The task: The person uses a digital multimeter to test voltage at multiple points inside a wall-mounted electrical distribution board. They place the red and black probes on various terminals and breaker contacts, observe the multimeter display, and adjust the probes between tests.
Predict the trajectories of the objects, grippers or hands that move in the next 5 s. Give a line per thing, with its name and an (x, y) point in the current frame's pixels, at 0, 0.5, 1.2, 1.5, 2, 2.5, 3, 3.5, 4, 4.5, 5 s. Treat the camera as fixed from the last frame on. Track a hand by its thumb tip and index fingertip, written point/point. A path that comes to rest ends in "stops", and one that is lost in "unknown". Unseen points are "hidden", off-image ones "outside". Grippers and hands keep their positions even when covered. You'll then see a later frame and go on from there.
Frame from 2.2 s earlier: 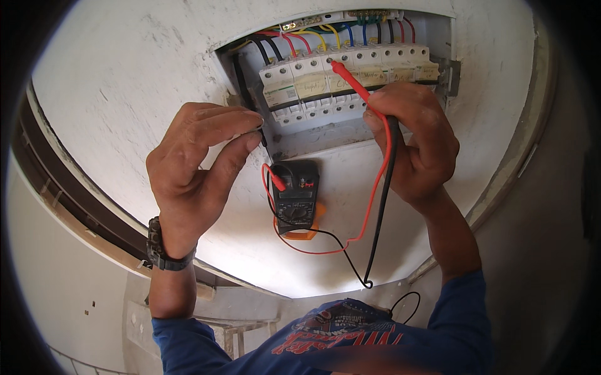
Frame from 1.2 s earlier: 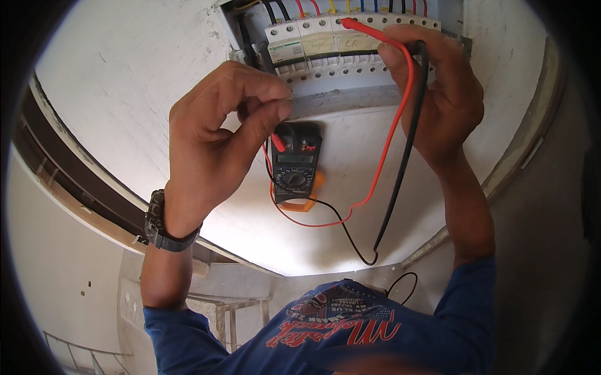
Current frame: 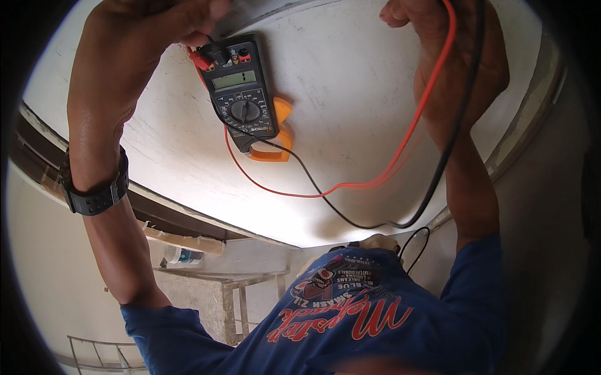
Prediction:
red and black multimeter test probes: (447, 7) (421, 107) (362, 155) (344, 167) (353, 163) (348, 167) (349, 167) (343, 164) (339, 168) (343, 165) (346, 166)
left hand: (213, 11)/outside outside outside outside outside outside outside outside outside outside outside
right hand: outside (442, 134)/(446, 104) (353, 187)/(376, 162) (337, 193)/(354, 173) (346, 187)/(364, 167) (344, 187)/(359, 168) (347, 186)/(359, 168) (338, 186)/(352, 168) (337, 191)/(349, 171) (342, 188)/(356, 163) (345, 188)/(359, 165)

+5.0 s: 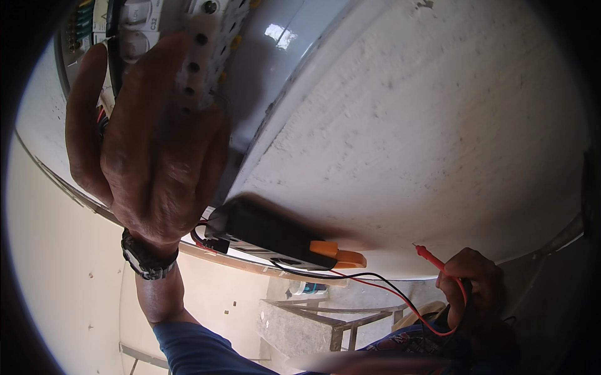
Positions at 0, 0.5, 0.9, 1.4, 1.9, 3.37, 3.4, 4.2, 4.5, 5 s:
red and black multimeter test probes: (437, 262) (438, 265) (438, 266) (437, 269) (435, 270) (388, 365) (376, 373) (142, 340) (223, 346) (154, 354)
left hand: (207, 110)/(215, 103) (224, 116)/(227, 98) (222, 115)/(225, 98) (217, 117)/(216, 104) (213, 120)/(218, 110) (217, 104)/(91, 52) (218, 104)/(91, 53) (240, 123)/(95, 74) (244, 138)/(114, 74) (256, 145)/(127, 86)
right hand: (435, 286)/(449, 267) (435, 284)/(450, 267) (434, 285)/(447, 270) (433, 284)/(445, 271) (433, 286)/(444, 271) (413, 363)/(430, 367) (406, 364)/(419, 372) (312, 350)/outside (366, 342)/(334, 370) (393, 325)/outside

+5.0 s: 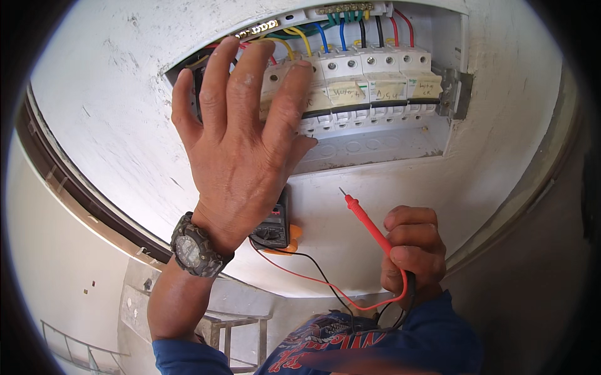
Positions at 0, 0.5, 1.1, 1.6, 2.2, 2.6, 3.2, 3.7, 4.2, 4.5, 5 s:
red and black multimeter test probes: (373, 230) (386, 211) (405, 205) (426, 214) (305, 329) (279, 326) (251, 321) (276, 332) stops
left hand: (288, 144)/(314, 67) (301, 149)/(300, 94) (296, 151)/(278, 118) (316, 144)/(290, 111) (305, 140)/(277, 94) (305, 137)/(269, 106) (286, 140)/(274, 144) (342, 215)/(332, 208) (394, 298)/(386, 298) (372, 288)/(366, 288) (380, 292)/(374, 292)
right hand: (361, 261)/(384, 257) (386, 239)/(414, 229) (409, 227)/(429, 209) (421, 249)/(436, 221) (299, 338)/(286, 340) (293, 345)/(276, 340) (289, 338)/(275, 331) (287, 339)/(273, 331) (356, 262)/(358, 255) (325, 153)/(319, 149) (322, 131)/(308, 127)

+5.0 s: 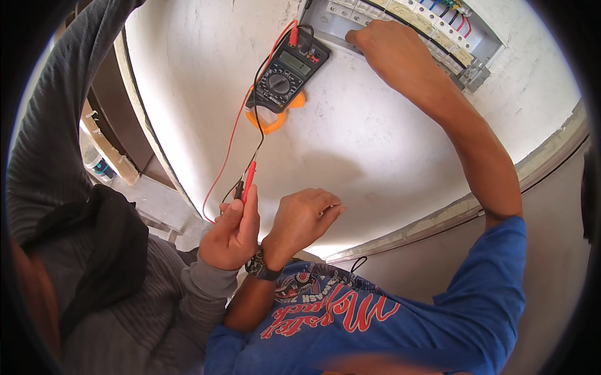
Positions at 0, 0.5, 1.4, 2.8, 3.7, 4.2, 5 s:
left hand: (340, 208)/(334, 207) (324, 215)/(319, 212) (236, 165)/(251, 149) (345, 67)/(379, 68) (336, 48)/(402, 58) (359, 57)/(410, 62) (367, 75)/(419, 77)
right hand: (373, 46)/(361, 40) (369, 48)/(363, 46) (402, 37)/(403, 37) (393, 41)/(393, 37) (405, 47)/(403, 42) (404, 47)/(401, 40) (407, 45)/(415, 44)

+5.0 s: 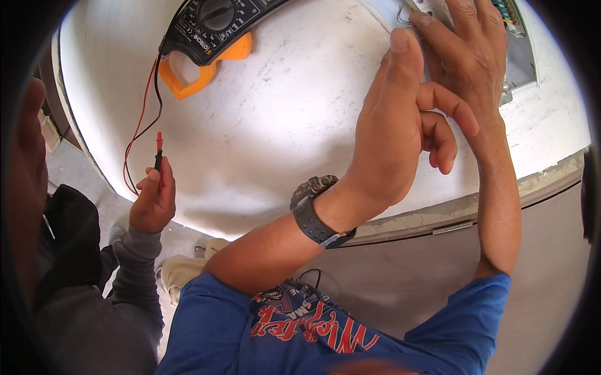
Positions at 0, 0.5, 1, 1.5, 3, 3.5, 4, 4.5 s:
left hand: (374, 36)/(427, 69) (403, 46)/(410, 49) (393, 60)/(409, 31) (392, 32)/(388, 11) (395, 15)/(380, 9) (392, 9)/outside (396, 9)/outside (400, 16)/outside
right hand: (428, 26)/(440, 29) (428, 16)/(437, 21) (421, 35)/(438, 39) (416, 24)/(433, 36) (435, 106)/(440, 103) (230, 197)/(240, 197) (190, 225)/(192, 221) (182, 233)/(182, 228)

